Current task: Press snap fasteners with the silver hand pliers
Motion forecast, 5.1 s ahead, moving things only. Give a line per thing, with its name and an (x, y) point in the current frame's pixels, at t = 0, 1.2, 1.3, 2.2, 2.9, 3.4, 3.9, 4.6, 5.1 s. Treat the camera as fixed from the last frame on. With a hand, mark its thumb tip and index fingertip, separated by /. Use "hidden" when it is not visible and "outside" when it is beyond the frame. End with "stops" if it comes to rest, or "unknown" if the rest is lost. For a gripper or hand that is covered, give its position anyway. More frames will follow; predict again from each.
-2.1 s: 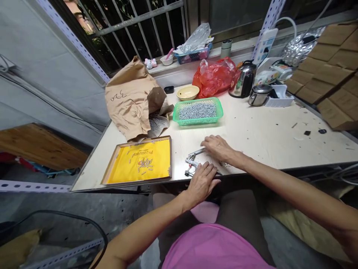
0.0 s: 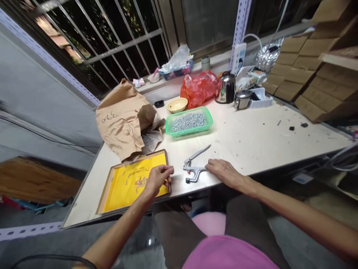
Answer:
silver hand pliers: (195, 167) (197, 170) (197, 170) (200, 170) (208, 167) (200, 168) (200, 173) (192, 171) (193, 174)
left hand: (173, 168)/(172, 170) (200, 180)/(191, 187) (200, 180)/(192, 187) (195, 176)/(191, 183) (210, 173)/(209, 170) (216, 180)/(218, 173) (224, 192)/(221, 180) (207, 176)/(210, 172) (129, 178)/(130, 179)
right hand: (212, 169)/(211, 173) (203, 169)/(199, 156) (201, 157)/(200, 155) (210, 172)/(211, 162) (210, 172)/(212, 170) (213, 161)/(212, 160) (193, 182)/(196, 184) (176, 120)/(176, 116) (207, 179)/(204, 175)

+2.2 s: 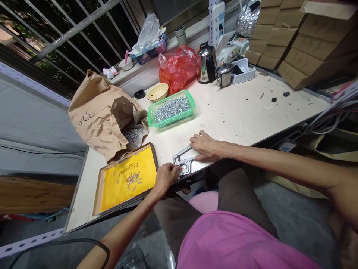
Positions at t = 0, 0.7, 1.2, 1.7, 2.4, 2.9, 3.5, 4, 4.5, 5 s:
silver hand pliers: (184, 159) (192, 155) (183, 158) (184, 163) (176, 162) (177, 165) (180, 160) stops
left hand: (181, 166)/(178, 173) (195, 160)/(195, 157) (200, 166)/(203, 159) (209, 175)/(206, 165) (193, 163)/(195, 159) (118, 178)/(120, 179) (159, 169)/(160, 169) (181, 164)/(175, 173) (184, 166)/(177, 172) (186, 170)/(178, 176)
right hand: (195, 159)/(196, 149) (195, 159)/(197, 157) (197, 148)/(197, 147) (179, 172)/(183, 173) (150, 112)/(149, 107) (192, 167)/(190, 163) (195, 158)/(191, 156) (195, 157)/(190, 155) (195, 157)/(190, 156) (195, 159)/(193, 158)

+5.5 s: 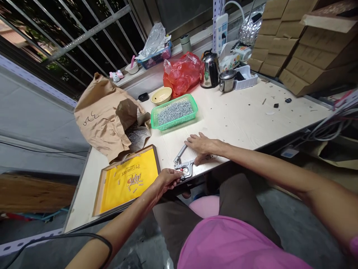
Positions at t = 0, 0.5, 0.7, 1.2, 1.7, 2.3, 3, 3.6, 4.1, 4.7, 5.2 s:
silver hand pliers: (185, 162) (185, 162) (187, 162) (192, 157) (195, 160) (184, 163) (184, 168) (180, 173) (181, 165) (184, 163) (183, 160)
left hand: (188, 173)/(180, 179) (183, 171)/(179, 180) (186, 168)/(183, 161) (194, 165)/(193, 153) (196, 165)/(196, 161) (204, 172)/(205, 163) (211, 178)/(208, 167) (123, 181)/(126, 183) (128, 181)/(128, 186) (138, 176)/(138, 177) (180, 169)/(178, 174)
right hand: (195, 164)/(185, 145) (196, 162)/(195, 153) (196, 162)/(195, 154) (199, 163)/(196, 152) (201, 161)/(200, 162) (198, 151)/(199, 150) (177, 178)/(181, 178) (151, 117)/(150, 113) (194, 162)/(194, 165) (200, 163)/(197, 164) (198, 157)/(196, 159)

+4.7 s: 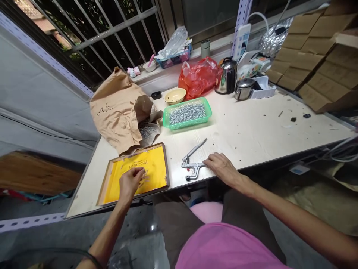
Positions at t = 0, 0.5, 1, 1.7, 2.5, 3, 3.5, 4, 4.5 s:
silver hand pliers: (194, 163) (192, 159) (193, 160) (193, 162) (194, 163) (203, 162) (201, 165) (193, 159) (192, 169)
left hand: (146, 169)/(145, 170) (190, 168)/(186, 173) (193, 171)/(188, 178) (193, 171)/(189, 180) (193, 172)/(189, 180) (208, 168)/(206, 162) (208, 167)/(204, 164) (205, 167)/(207, 161) (216, 186)/(219, 178)
right hand: (209, 164)/(206, 165) (208, 159)/(205, 160) (209, 160)/(206, 161) (203, 164)/(196, 150) (206, 164)/(202, 153) unknown

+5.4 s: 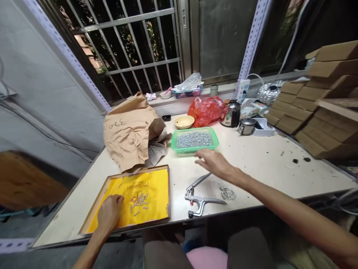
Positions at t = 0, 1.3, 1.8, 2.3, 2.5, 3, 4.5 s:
silver hand pliers: (200, 197) (203, 195) (202, 195) (201, 196) (203, 195) (210, 194) (202, 196)
left hand: (121, 197)/(121, 200) (197, 206)/(192, 212) (197, 207)/(192, 213) (197, 206)/(193, 213) (199, 205)/(192, 214) (211, 202)/(211, 186) (229, 222)/(226, 206)
right hand: (197, 160)/(195, 157) (222, 200)/(222, 204) (214, 204)/(210, 180) (214, 203)/(205, 181) (215, 202)/(208, 186) (214, 200)/(205, 178) (217, 184)/(218, 184)

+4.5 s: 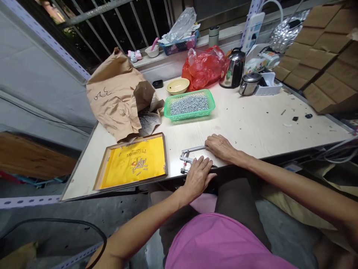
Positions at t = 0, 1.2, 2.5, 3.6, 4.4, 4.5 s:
silver hand pliers: (192, 157) (189, 164) (191, 154) (191, 155) (195, 151) (196, 151)
left hand: (215, 175)/(214, 163) (143, 164)/(144, 163) (187, 163)/(184, 168) (193, 166)/(186, 170) (196, 158)/(196, 146) (197, 158)/(198, 145)
right hand: (208, 146)/(209, 146) (172, 107)/(170, 98) (209, 154)/(208, 157) (201, 160)/(191, 141) (199, 159)/(197, 148) (200, 159)/(197, 147)

